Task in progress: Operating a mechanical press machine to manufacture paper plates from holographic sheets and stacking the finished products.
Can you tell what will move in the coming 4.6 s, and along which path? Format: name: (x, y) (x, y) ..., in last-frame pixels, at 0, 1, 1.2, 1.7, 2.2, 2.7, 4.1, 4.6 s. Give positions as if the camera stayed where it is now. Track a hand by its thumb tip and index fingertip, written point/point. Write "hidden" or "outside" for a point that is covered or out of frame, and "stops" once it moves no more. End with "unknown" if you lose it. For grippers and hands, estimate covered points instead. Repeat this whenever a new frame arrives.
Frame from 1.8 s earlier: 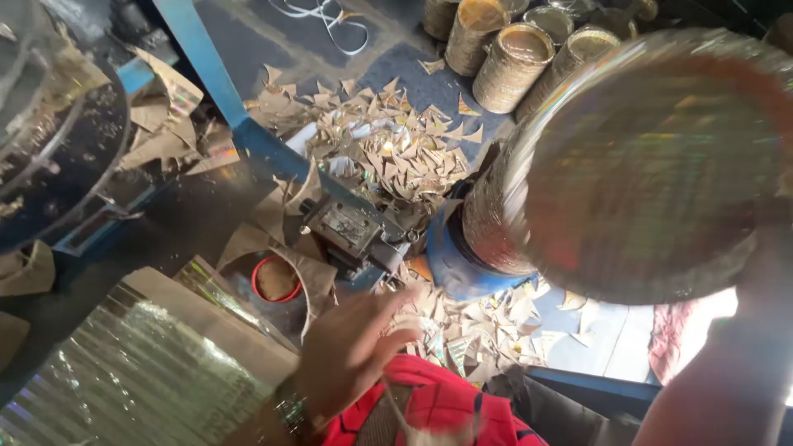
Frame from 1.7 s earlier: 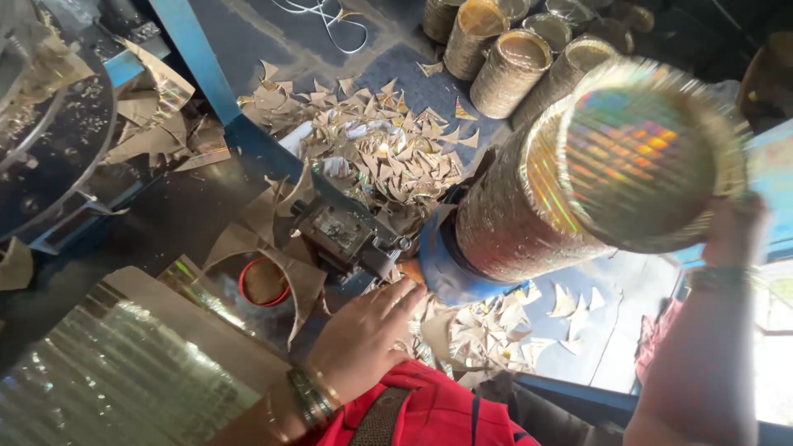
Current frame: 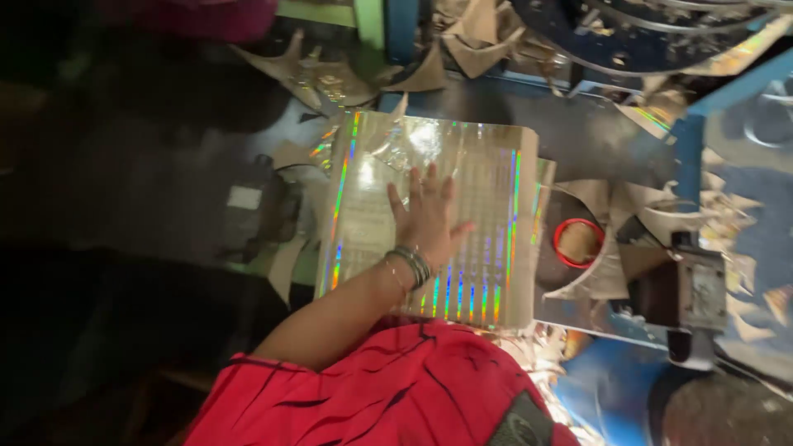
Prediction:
holographic paper sheets: (428, 221) (428, 221) (428, 221) (428, 221) (418, 232) (411, 223) (415, 226) (416, 234)
left hand: (470, 226)/(448, 181) (451, 292)/(463, 247) (453, 269)/(461, 231) (487, 142)/(466, 130) (457, 146)/(459, 125) (437, 146)/(442, 141) (432, 148)/(438, 137) (429, 145)/(430, 129)

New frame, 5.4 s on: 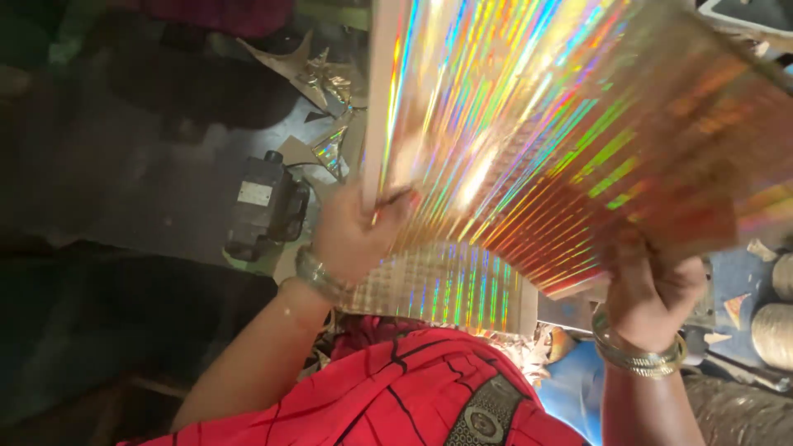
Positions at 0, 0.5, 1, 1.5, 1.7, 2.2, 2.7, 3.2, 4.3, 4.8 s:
holographic paper sheets: (545, 130) (532, 150) (463, 218) (446, 226) (449, 230) (448, 228) (462, 228) (460, 218) (408, 218) (446, 224)
gold holographic paper plate: hidden hidden hidden hidden hidden hidden hidden hidden (719, 18) (774, 243)
metal press control lever: (743, 372) (743, 372) (743, 372) (743, 372) (738, 381) (779, 341) hidden hidden hidden hidden
left hand: (410, 201)/(404, 189) (401, 209)/(401, 207) (390, 206)/(385, 195) (377, 200)/(366, 209) (375, 199)/(366, 204) (375, 201)/(361, 203) (380, 199)/(371, 198) (353, 193)/(351, 196) (283, 221)/(282, 216) (330, 223)/(322, 207)
right hand: (617, 239)/(608, 238) (565, 260)/(569, 244) (561, 278)/(579, 255) outside/(785, 351) (765, 405)/(759, 396) (768, 335)/(773, 331) (766, 267)/(763, 263) (766, 327)/(768, 318) (694, 97)/(689, 101) (569, 290)/(573, 252)

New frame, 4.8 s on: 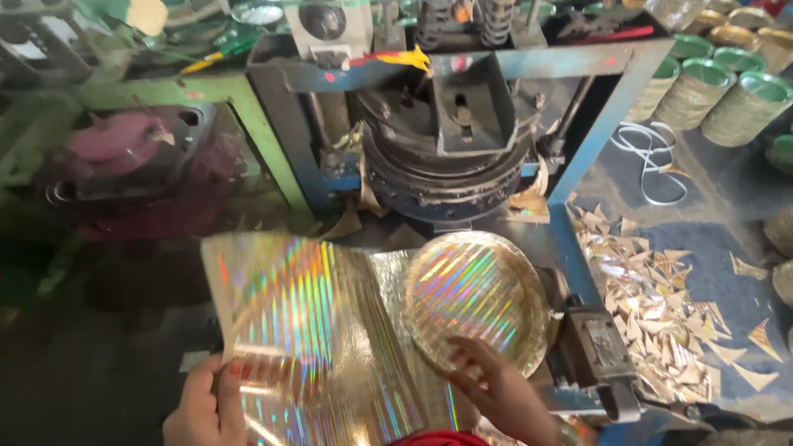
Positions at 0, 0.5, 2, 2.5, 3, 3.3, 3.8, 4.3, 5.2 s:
holographic paper sheets: (328, 347) (368, 306) (458, 162) (461, 158) (461, 158) hidden hidden hidden hidden
gold holographic paper plate: (477, 304) (499, 321) (499, 321) (499, 321) (482, 312) (535, 302) (791, 317) outside outside
metal press control lever: hidden (676, 419) (658, 401) (660, 408) (662, 415) hidden hidden hidden (669, 408)
left hand: (229, 375)/(222, 362) (237, 355)/(239, 353) (374, 146)/(370, 149) (347, 158)/(342, 156) (418, 278)/(402, 275) (435, 295)/(423, 275) (572, 362)/(575, 320) outside outside
right hand: (452, 377)/(451, 339) (486, 344)/(488, 306) (665, 381)/(657, 365) unknown

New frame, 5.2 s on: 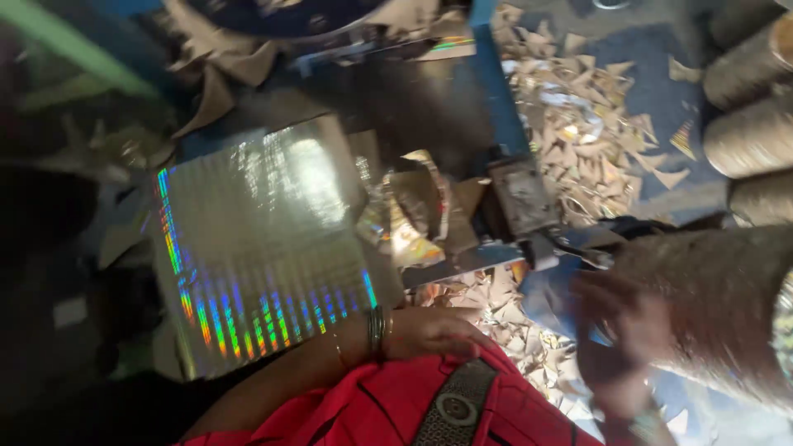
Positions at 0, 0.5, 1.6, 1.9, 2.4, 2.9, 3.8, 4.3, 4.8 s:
holographic paper sheets: (266, 245) (266, 245) (240, 257) (237, 257) (248, 253) (239, 257) (236, 259) (248, 257) (241, 256)
left hand: (462, 336)/(478, 311) (282, 152)/(262, 131) (243, 171)/(226, 136) (241, 172)/(235, 141) (255, 165)/(245, 168) (248, 167)/(241, 170) (242, 170)/(238, 169) (239, 168)/(236, 164) (232, 171)/(228, 161)
right hand: (586, 296)/(583, 278) (404, 223)/(398, 211) (310, 182)/(306, 148) (312, 169)/(302, 134) (304, 173)/(305, 153) (299, 180)/(293, 170) (302, 181)/(294, 173) (303, 166)/(296, 150) (454, 225)/(448, 218)

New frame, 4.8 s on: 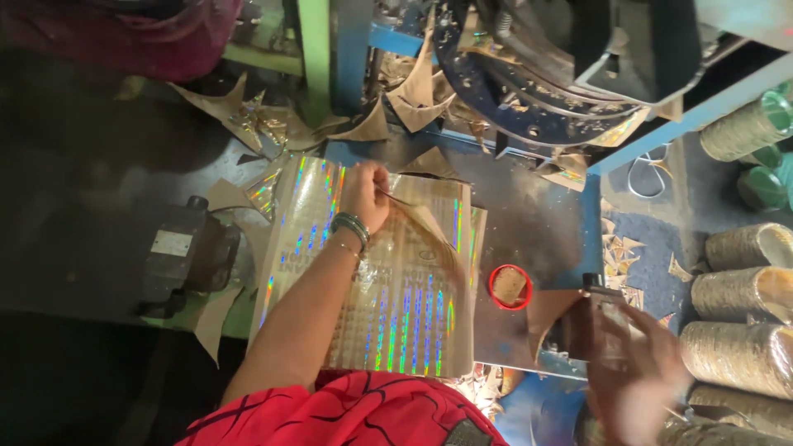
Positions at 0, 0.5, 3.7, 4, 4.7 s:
holographic paper sheets: (365, 266) (384, 277) hidden hidden (374, 382)
right hand: (600, 329)/(599, 322) (680, 422)/(679, 409) (510, 164)/(530, 125) (488, 132)/(494, 108) (525, 399)/(523, 361)

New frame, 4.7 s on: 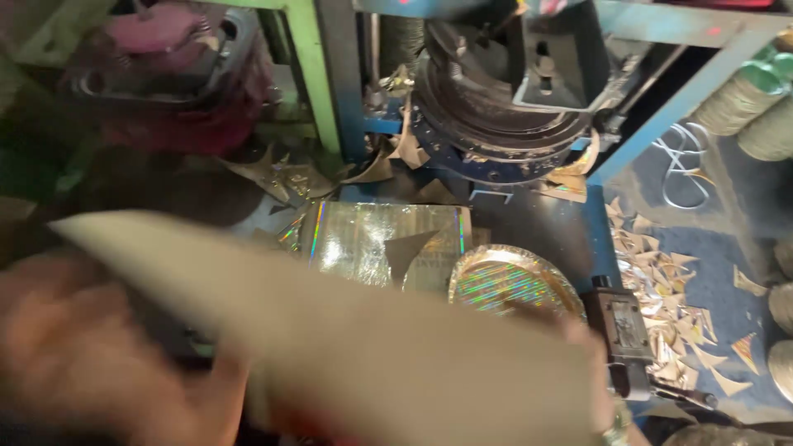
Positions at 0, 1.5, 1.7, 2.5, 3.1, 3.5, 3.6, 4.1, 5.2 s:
holographic paper sheets: (359, 347) (516, 124) (512, 126) (524, 104) hidden hidden hidden hidden hidden
gold holographic paper plate: (514, 287) (514, 287) (514, 287) (549, 311) outside outside outside hidden hidden
metal press control lever: (684, 396) hidden hidden (666, 395) hidden hidden hidden (688, 390) (688, 390)
holographic paper sheets: (378, 245) (378, 245) (378, 245) (378, 245) (378, 245) (378, 245) (378, 245) (378, 245) (356, 273)
left hand: (263, 316)/(245, 268) (430, 89)/(426, 91) (426, 85)/(419, 82) (471, 276)/(459, 254) (584, 349)/(620, 319) (421, 247)/(404, 219) (392, 246)/(372, 220) (494, 295)/(481, 292) (389, 215)/(395, 193)

